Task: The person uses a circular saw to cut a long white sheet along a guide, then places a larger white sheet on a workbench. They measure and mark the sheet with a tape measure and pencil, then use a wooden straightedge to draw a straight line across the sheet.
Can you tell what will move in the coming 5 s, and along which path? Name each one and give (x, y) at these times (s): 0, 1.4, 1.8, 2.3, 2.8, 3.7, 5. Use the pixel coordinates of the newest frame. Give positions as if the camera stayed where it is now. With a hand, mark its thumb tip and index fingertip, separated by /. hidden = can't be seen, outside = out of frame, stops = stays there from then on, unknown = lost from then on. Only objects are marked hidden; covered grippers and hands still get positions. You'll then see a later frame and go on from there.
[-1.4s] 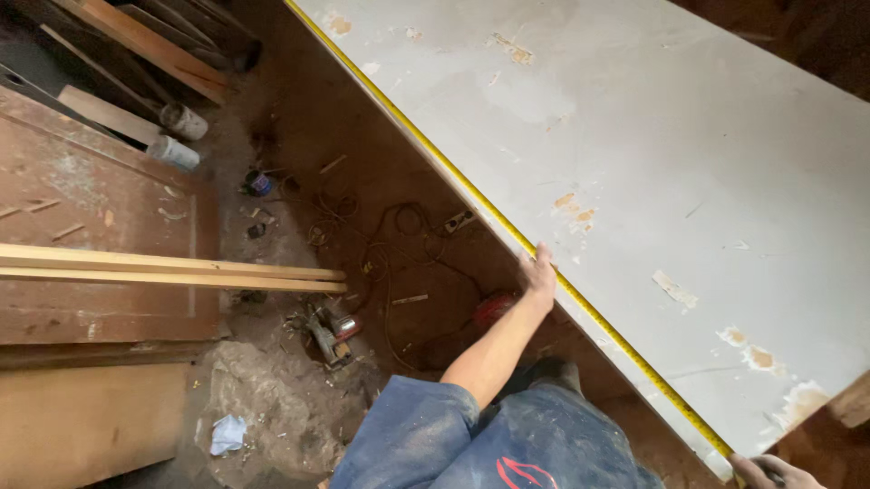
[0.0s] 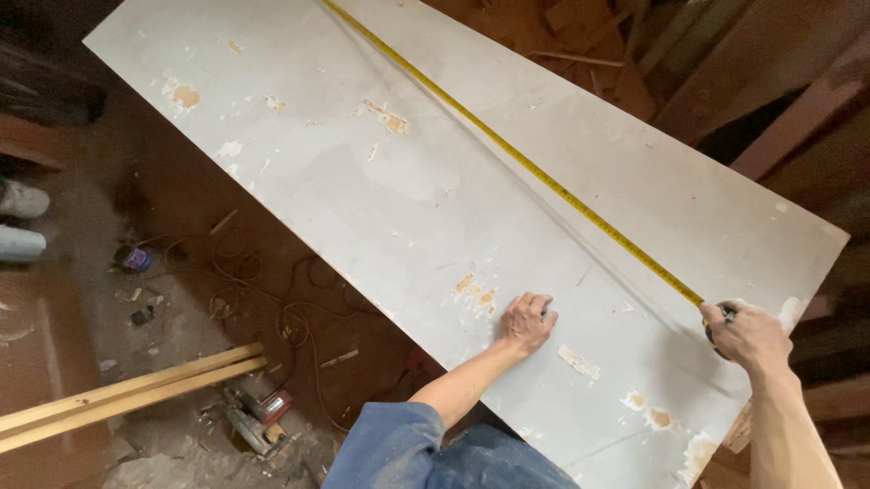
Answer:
yellow and black tape measure: (720, 326) (854, 292) (840, 287) (859, 285) (857, 291) (856, 292) (840, 300)
dark pencil: hidden (813, 292) (811, 287) (853, 293) (848, 295) (850, 295) (812, 293)
left hand: (555, 313)/(550, 298) (747, 289)/(746, 243) (755, 295)/(754, 249) (762, 295)/(761, 250) (764, 297)/(763, 253) (763, 298)/(762, 255) (736, 298)/(735, 259)
right hand: (706, 308)/(714, 313) (805, 282)/(823, 290) (799, 274)/(821, 283) (842, 284)/(839, 275) (826, 283)/(826, 282) (828, 284)/(827, 283) (802, 292)/(821, 294)

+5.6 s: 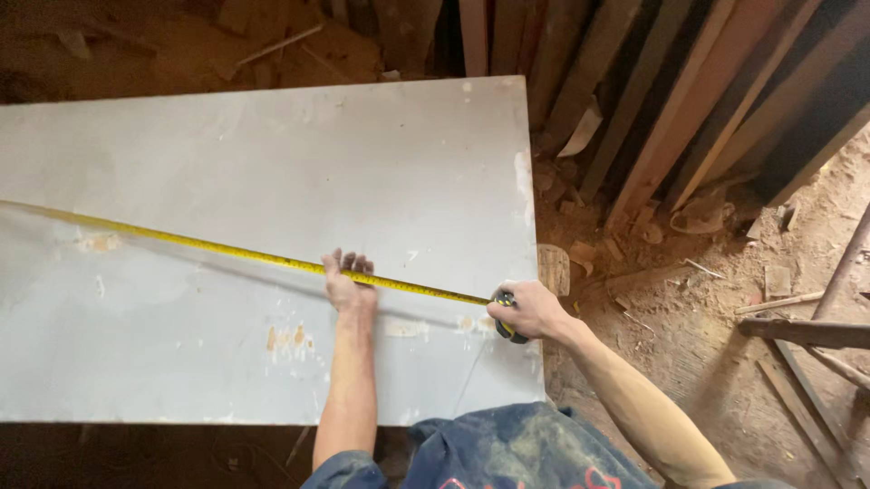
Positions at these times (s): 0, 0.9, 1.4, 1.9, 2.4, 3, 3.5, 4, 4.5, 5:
yellow and black tape measure: (508, 315) (453, 362) (421, 350) (384, 339) (366, 348) stops
dark pencil: hidden hidden hidden (505, 311) (668, 284) (746, 36) hidden hidden hidden hidden
long brown wooden straightedge: (666, 115) (666, 115) (666, 115) (666, 115) (666, 115) (666, 115) outside outside outside outside
left hand: (320, 256)/(337, 247) (315, 301)/(338, 294) (375, 301)/(400, 297) (366, 304)/(317, 309) (589, 270)/(586, 266) (656, 128)/(647, 133) (666, 33)/(656, 43) outside outside (677, 20)/(662, 22)
right hand: (492, 307)/(497, 302) (434, 357)/(444, 350) (406, 340)/(425, 321) (499, 311)/(501, 289) (655, 286)/(655, 279) (727, 32)/(743, 30) outside outside outside outside

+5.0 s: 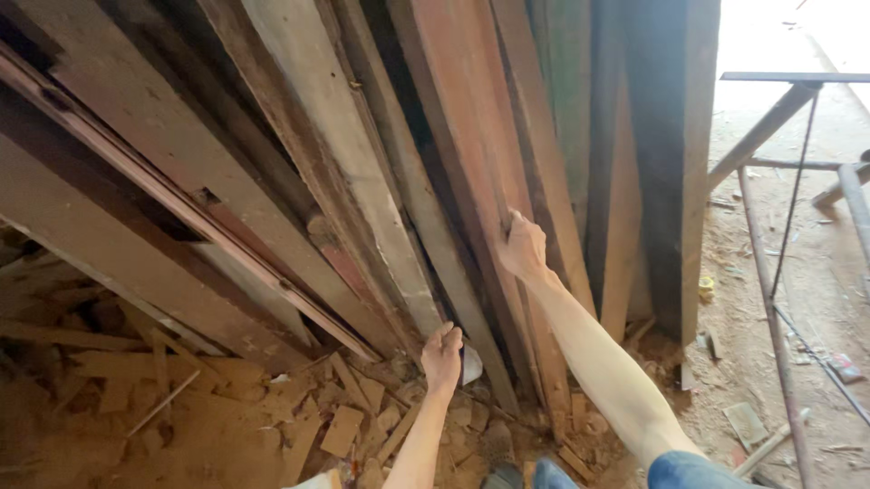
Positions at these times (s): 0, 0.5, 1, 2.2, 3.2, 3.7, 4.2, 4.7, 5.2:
long brown wooden straightedge: (489, 197) (469, 333) outside outside outside outside outside outside outside
left hand: (457, 328)/(452, 320) (515, 357)/(490, 343) outside outside outside outside outside outside outside
right hand: (500, 224)/(503, 207) (473, 362)/(473, 323) outside outside outside outside outside outside outside

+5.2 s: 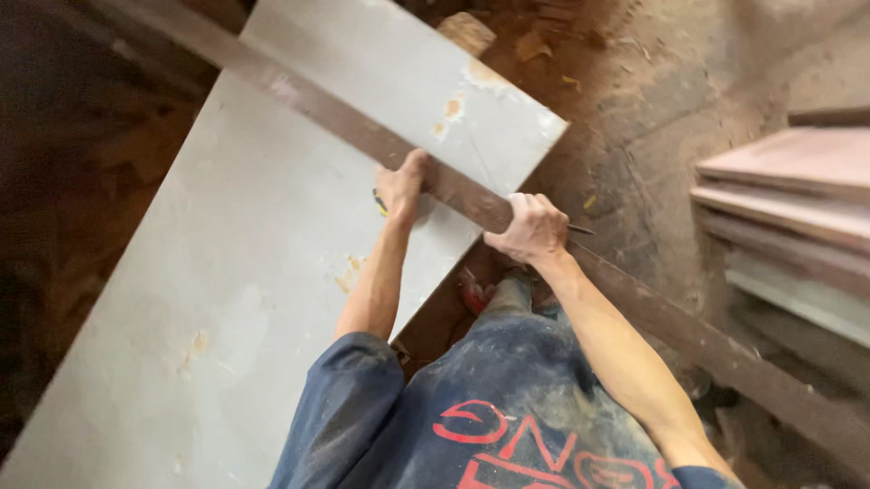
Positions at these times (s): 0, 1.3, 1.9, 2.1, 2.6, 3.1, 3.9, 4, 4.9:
dark pencil: (576, 228) (549, 274) (619, 309) (643, 321) (659, 287) (670, 300) (636, 284) (632, 283) hidden
long brown wooden straightedge: (496, 215) (456, 249) (504, 293) (535, 277) (568, 249) (578, 263) (561, 251) (557, 248) (569, 272)
left hand: (421, 154)/(394, 160) (394, 205)/(359, 199) (451, 249)/(407, 236) (490, 237)/(453, 223) (470, 233)/(473, 188) (467, 247)/(478, 205) (475, 286)/(471, 258) (480, 270)/(473, 247) (442, 122)/(380, 111)
right hand: (488, 231)/(509, 206) (458, 271)/(477, 240) (520, 330)/(539, 295) (553, 313)/(575, 279) (572, 278)/(596, 242) (577, 289)/(600, 252) (560, 273)/(577, 240) (555, 269)/(572, 237) (564, 278)/(575, 250)

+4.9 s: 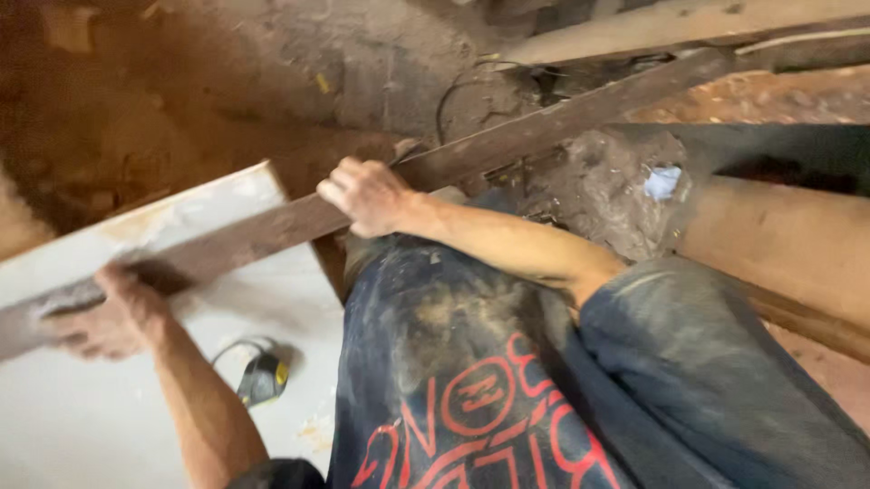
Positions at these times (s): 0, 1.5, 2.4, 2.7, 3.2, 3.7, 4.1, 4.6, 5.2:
dark pencil: hidden (314, 128) (397, 164) (394, 177) (342, 191) (334, 199) (333, 198) (334, 197) (339, 180)
long brown wooden straightedge: (356, 197) (278, 218) (308, 232) (306, 246) (297, 239) (302, 242) (300, 241) (302, 242) (294, 234)
left hand: (91, 256)/(32, 327) (186, 255)/(133, 276) (75, 294)/(24, 353) (80, 302)/(31, 353) (73, 289)/(18, 341) (80, 297)/(26, 341) (82, 297)/(31, 342) (84, 297)/(39, 337) (75, 286)/(35, 327)
right hand: (356, 214)/(331, 192) (237, 190)/(257, 160) (354, 237)/(328, 203) (352, 249)/(326, 214) (325, 211)/(326, 200) (322, 219)/(322, 210) (322, 217)/(323, 210) (324, 214)/(324, 209) (330, 200)/(330, 193)

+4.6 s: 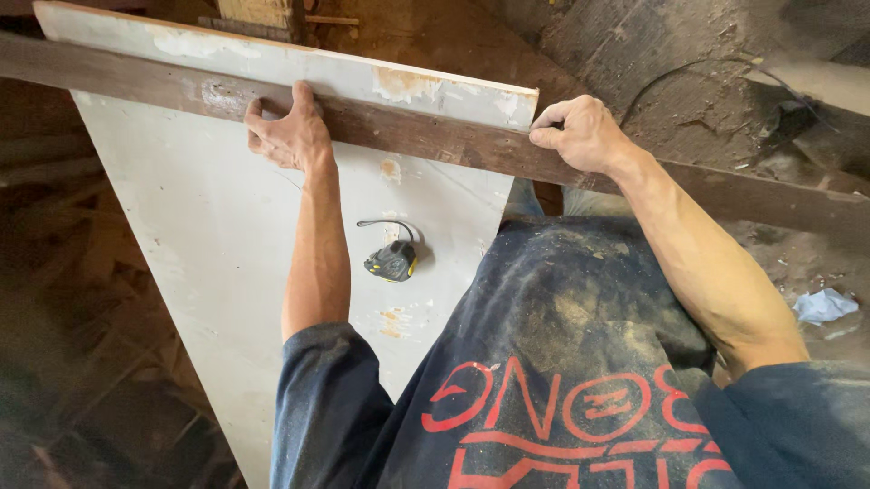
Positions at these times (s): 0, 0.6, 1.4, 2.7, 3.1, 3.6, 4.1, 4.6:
dark pencil: (556, 125) (567, 110) (568, 113) (557, 124) (558, 126) (564, 117) (569, 106) (573, 108)
right hand: (537, 137)/(537, 131) (545, 125)/(547, 118) (546, 126)/(546, 120) (537, 139)/(537, 135) (538, 139)/(538, 137) (540, 131)/(542, 125) (546, 121)/(549, 115) (550, 122)/(552, 116)

